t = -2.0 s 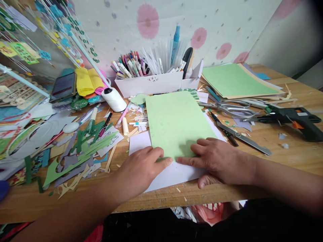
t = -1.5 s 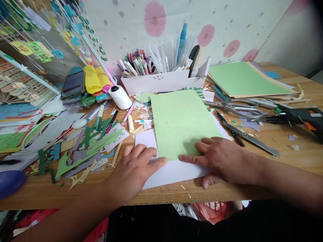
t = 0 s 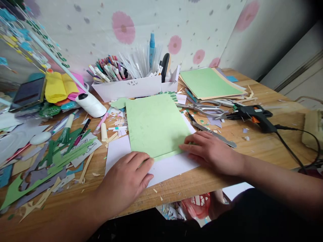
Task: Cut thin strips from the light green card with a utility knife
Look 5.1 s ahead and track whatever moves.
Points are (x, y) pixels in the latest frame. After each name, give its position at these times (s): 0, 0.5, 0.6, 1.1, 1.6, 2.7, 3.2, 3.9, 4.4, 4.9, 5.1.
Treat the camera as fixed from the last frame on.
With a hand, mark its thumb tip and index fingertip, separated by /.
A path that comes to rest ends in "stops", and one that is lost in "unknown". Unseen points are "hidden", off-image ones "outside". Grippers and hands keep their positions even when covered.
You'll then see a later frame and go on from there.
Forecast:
light green card sheet: (155, 126) (155, 125) (155, 125) (156, 127) (155, 128) (141, 130) (148, 128) (148, 131) stops
grey utility knife: (217, 136) (217, 136) (217, 136) (217, 136) (217, 136) (225, 122) (209, 148) (213, 155) (215, 158) (214, 161) (214, 162)
left hand: (151, 172)/(155, 162) (156, 181)/(161, 158) (153, 179)/(158, 159) (131, 179)/(143, 168) (122, 180)/(134, 172) (170, 158)/(181, 154) (172, 164)/(182, 166) (173, 161)/(190, 156) (172, 159)/(190, 158) stops
right hand: (189, 156)/(178, 149) (186, 161)/(178, 156) (191, 157)/(182, 154) (202, 153)/(191, 149) (205, 155)/(193, 149) (225, 126)/(218, 125) (210, 151)/(198, 143) (212, 158)/(200, 149) (216, 161)/(204, 152) (218, 164)/(205, 154) (215, 164)/(204, 155)

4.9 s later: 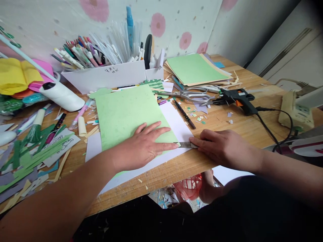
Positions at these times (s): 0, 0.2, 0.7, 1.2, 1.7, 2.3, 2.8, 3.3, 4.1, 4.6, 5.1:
grey utility knife: (193, 145) (193, 145) (187, 147) (182, 150) (182, 151) (177, 153) (176, 154) (171, 156) (159, 162) (150, 168) (141, 173)
right hand: (202, 149)/(190, 140) (199, 149)/(189, 142) (196, 153)/(186, 144) (193, 156)/(185, 150) (194, 156)/(184, 149) (189, 158)/(182, 151) (188, 159)/(184, 155) (183, 160)/(174, 154) (172, 166)/(167, 163) (166, 170)/(159, 167) (155, 178)/(156, 180)

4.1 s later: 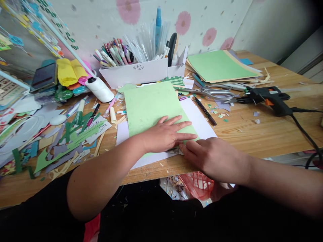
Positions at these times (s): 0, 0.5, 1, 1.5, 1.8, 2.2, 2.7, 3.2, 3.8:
light green card sheet: (155, 114) (156, 114) (156, 114) (156, 114) (157, 115) (158, 115) (157, 120) (157, 117) (162, 116)
grey utility knife: (179, 151) (170, 154) (162, 157) (153, 160) (148, 162) (138, 166) (197, 128) (182, 145) (176, 150)
right hand: (192, 155)/(186, 153) (187, 157)/(179, 154) (176, 163)/(176, 165) (169, 170)/(169, 170) (162, 172)/(163, 172) (153, 177)/(155, 176) (206, 131)/(194, 123) (198, 148)/(179, 144) (191, 154)/(174, 148)

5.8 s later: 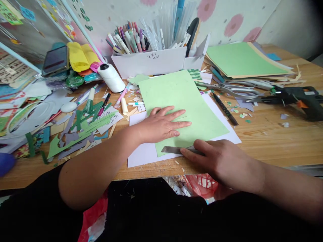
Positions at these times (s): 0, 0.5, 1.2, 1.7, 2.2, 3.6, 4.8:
light green card sheet: (178, 109) (178, 109) (180, 113) (178, 108) (182, 105) (182, 100) (182, 100)
grey utility knife: (186, 151) (182, 154) (232, 112) (251, 109) stops
right hand: (199, 160)/(184, 151) (194, 160)/(178, 153) (244, 117)/(230, 109) (222, 140)/(211, 131) (214, 134)/(205, 131) (208, 126)/(214, 132) (212, 128)/(219, 131)

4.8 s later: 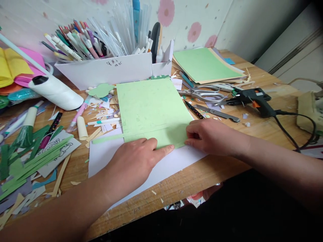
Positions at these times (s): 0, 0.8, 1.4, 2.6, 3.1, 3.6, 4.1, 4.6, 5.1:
left hand: (148, 153)/(171, 148) (152, 149)/(169, 146) (154, 153)/(165, 148) (142, 158)/(157, 157) (127, 161)/(134, 163) (124, 165)/(148, 159) (106, 179)/(132, 166) (153, 188)/(149, 160) (153, 182)/(150, 159)
right hand: (188, 141)/(195, 143) (188, 157)/(176, 154) (185, 159)/(174, 153) (180, 167)/(168, 155) (177, 177)/(162, 155) (175, 187)/(157, 156) (176, 184)/(157, 156) (177, 190)/(158, 155) (170, 192)/(155, 158)

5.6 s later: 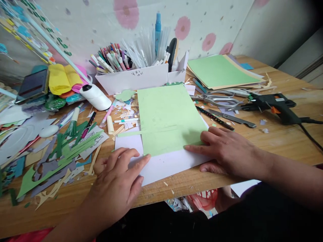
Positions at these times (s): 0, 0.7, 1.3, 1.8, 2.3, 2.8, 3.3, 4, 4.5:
light green card sheet: (169, 118) (169, 120) (172, 119) (168, 119) (167, 118) (160, 121) stops
black hot glue gun: (273, 106) (273, 106) (273, 106) (273, 106) (273, 106) (279, 103) (286, 106) (290, 121) (290, 121)
black smartphone: (278, 99) (278, 99) (278, 99) (278, 99) (278, 99) (278, 99) (278, 99) (256, 104) (309, 63)
left hand: (136, 174)/(149, 159) (131, 171)/(143, 159) (137, 168)/(145, 158) (132, 167)/(142, 160) (175, 157)/(188, 149) (168, 155)/(184, 154) (170, 154)/(185, 154) (167, 152)/(185, 152) (167, 154)/(181, 156)
right hand: (199, 169)/(185, 148) (227, 158)/(211, 143) (231, 156)/(213, 142) unknown

